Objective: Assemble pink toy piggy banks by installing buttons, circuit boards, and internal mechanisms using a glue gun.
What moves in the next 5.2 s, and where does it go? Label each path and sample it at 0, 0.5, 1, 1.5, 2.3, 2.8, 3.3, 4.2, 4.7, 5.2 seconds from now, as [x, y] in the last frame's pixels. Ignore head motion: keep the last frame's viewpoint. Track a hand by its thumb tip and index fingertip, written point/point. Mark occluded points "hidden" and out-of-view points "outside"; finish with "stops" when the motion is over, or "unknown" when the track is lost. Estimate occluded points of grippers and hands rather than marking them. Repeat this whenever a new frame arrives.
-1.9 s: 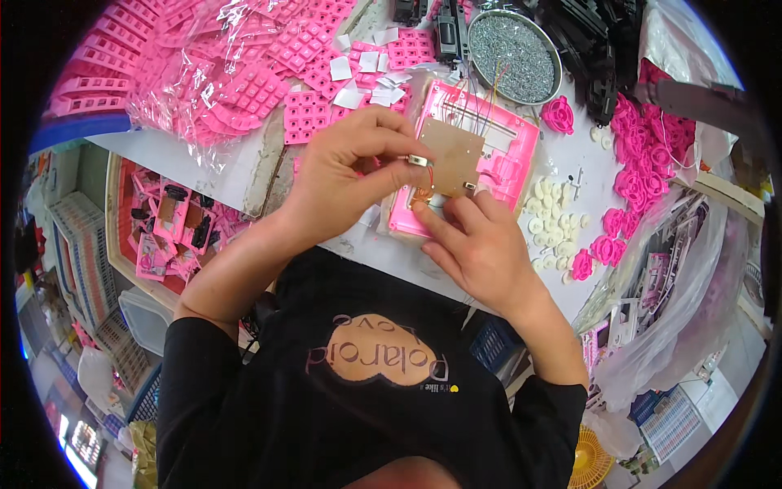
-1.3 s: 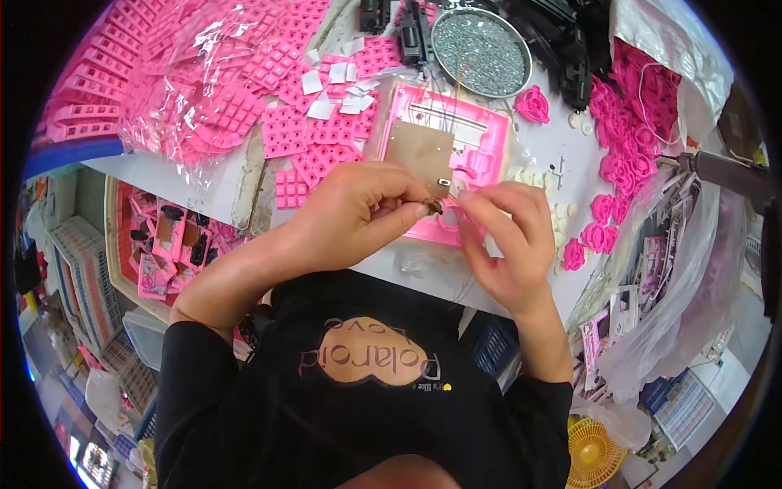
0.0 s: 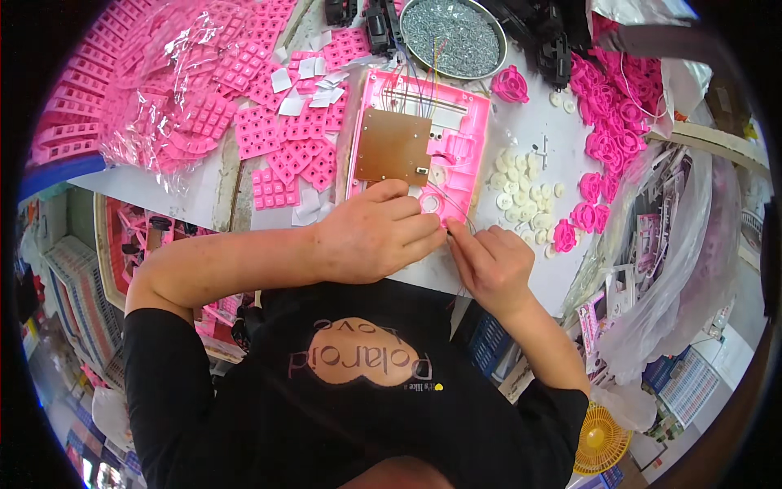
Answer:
thin blue wire: hidden hidden [432, 73] [368, 125] [356, 148] [364, 132] stops
left hand: [409, 250]/[437, 231] [409, 264]/[413, 246] [399, 105]/[387, 75] [410, 82]/[411, 57] [392, 72]/[374, 55] [400, 83]/[399, 70] [373, 87]/[372, 75] [398, 123]/[404, 121] [401, 100]/[414, 86] [420, 126]/[420, 118]
right hand: [455, 241]/[454, 221] [457, 265]/[455, 237] [427, 105]/[435, 105] [427, 143]/[416, 128] [383, 163]/[385, 151] [447, 59]/[442, 52] [407, 112]/[414, 105] [418, 54]/[420, 43] [445, 123]/[452, 118] [442, 175]/[447, 171]

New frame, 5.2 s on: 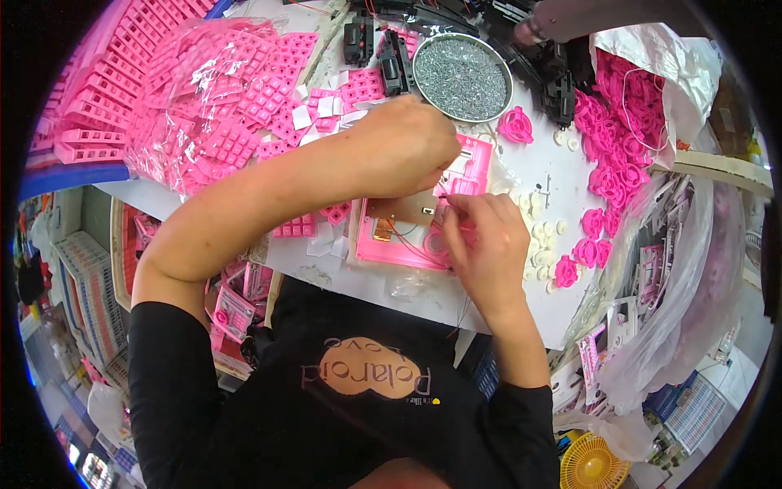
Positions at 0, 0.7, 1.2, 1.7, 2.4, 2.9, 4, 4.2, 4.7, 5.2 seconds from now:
small switch with yellow wires: hidden hidden hidden hidden hidden hidden hidden [412, 119] [430, 151] [427, 159]
left hand: [429, 167]/[430, 159] [422, 154]/[421, 148] [433, 162]/[434, 144] [430, 169]/[432, 160] [425, 164]/[429, 154] [431, 154]/[426, 152] [418, 97]/[403, 90] [424, 128]/[416, 115] [418, 158]/[414, 149] [411, 163]/[412, 154]
right hand: [448, 215]/[453, 211] [431, 173]/[439, 169] [446, 163]/[454, 161] [451, 205]/[460, 202] [448, 202]/[452, 197] [453, 176]/[456, 168] [451, 205]/[441, 170] [462, 171]/[460, 142] [441, 164]/[440, 149] [534, 104]/[539, 80]

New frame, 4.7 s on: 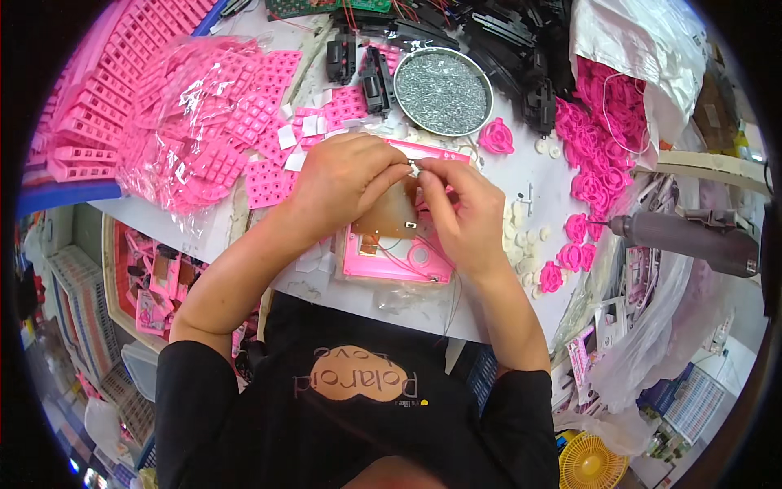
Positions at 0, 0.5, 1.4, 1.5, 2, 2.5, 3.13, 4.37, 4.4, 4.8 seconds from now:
black plastic mechanism: [539, 104] [524, 109] [541, 201] [543, 235] [401, 209] [420, 203] [406, 186] [404, 209] [404, 209] [401, 202]
small switch with yellow wires: [413, 167] [410, 175] [384, 158] [386, 164] [392, 161] [402, 182] [403, 166] hidden hidden [397, 184]
left hand: [402, 175]/[398, 166] [395, 179]/[396, 171] [373, 166]/[374, 158] [373, 170]/[374, 161] [381, 168]/[382, 159] [389, 186]/[391, 173] [384, 171]/[385, 162] [377, 193]/[385, 183] [377, 195]/[386, 184] [378, 184]/[378, 173]
right hand: [424, 180]/[423, 165] [516, 115]/[521, 91] [576, 204]/[578, 186] [576, 233]/[563, 207] [393, 223]/[394, 187] [430, 224]/[439, 176] [428, 207]/[421, 156] [420, 227]/[411, 184] [419, 228]/[409, 185] [417, 222]/[413, 179]

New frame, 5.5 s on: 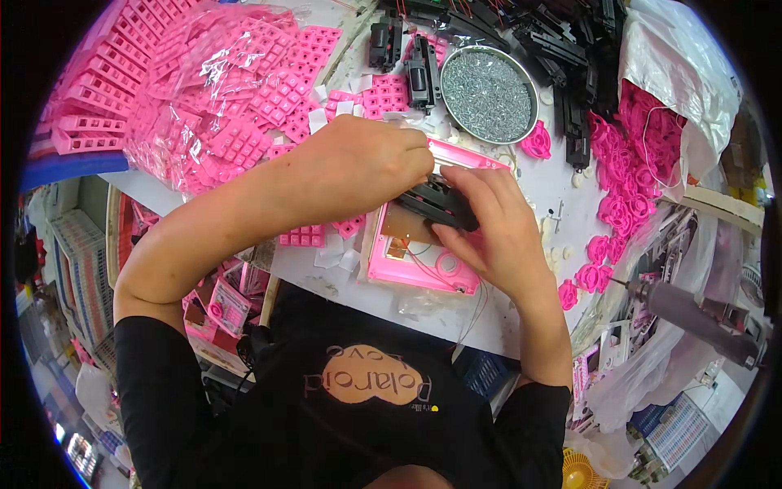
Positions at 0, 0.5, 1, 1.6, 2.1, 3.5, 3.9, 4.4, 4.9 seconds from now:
black plastic mechanism: [439, 204] [440, 212] [418, 214] [406, 224] [426, 211] [426, 211] [440, 209] [430, 217] [437, 217]
gray electric screwdriver: [699, 318] [699, 318] [699, 318] [699, 318] [699, 318] [607, 330] [613, 278] [586, 271] [646, 213]
left hand: [414, 184]/[412, 172] [402, 185]/[407, 178] [419, 190]/[404, 184] [410, 196]/[400, 189] [446, 118]/[431, 114] [421, 244]/[427, 236] [410, 238]/[418, 199] [409, 239]/[418, 199] [419, 238]/[423, 195]
right hand: [446, 227]/[453, 172] [445, 230]/[444, 186] [447, 237]/[436, 200] [435, 237]/[432, 204] [467, 244]/[472, 180] [545, 387]/[577, 288] [553, 301]/[578, 201] [468, 261]/[502, 202] [502, 279]/[524, 93]

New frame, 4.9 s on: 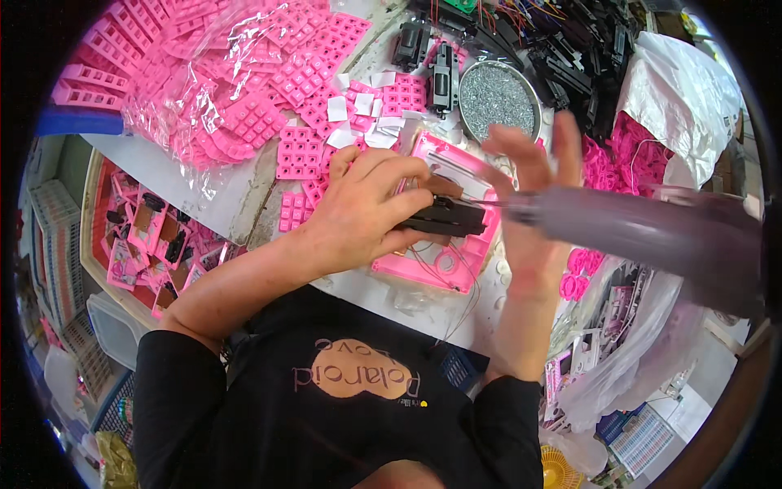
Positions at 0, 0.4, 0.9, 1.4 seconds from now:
black plastic mechanism: [442, 216] [467, 176] [460, 167] [457, 169]
left hand: [421, 235]/[433, 194] [426, 230]/[421, 160] [425, 225]/[444, 164] [482, 108]/[477, 100]
right hand: [524, 275]/[548, 116] [478, 186]/[479, 169] [476, 195]/[487, 165] [490, 199]/[500, 164]

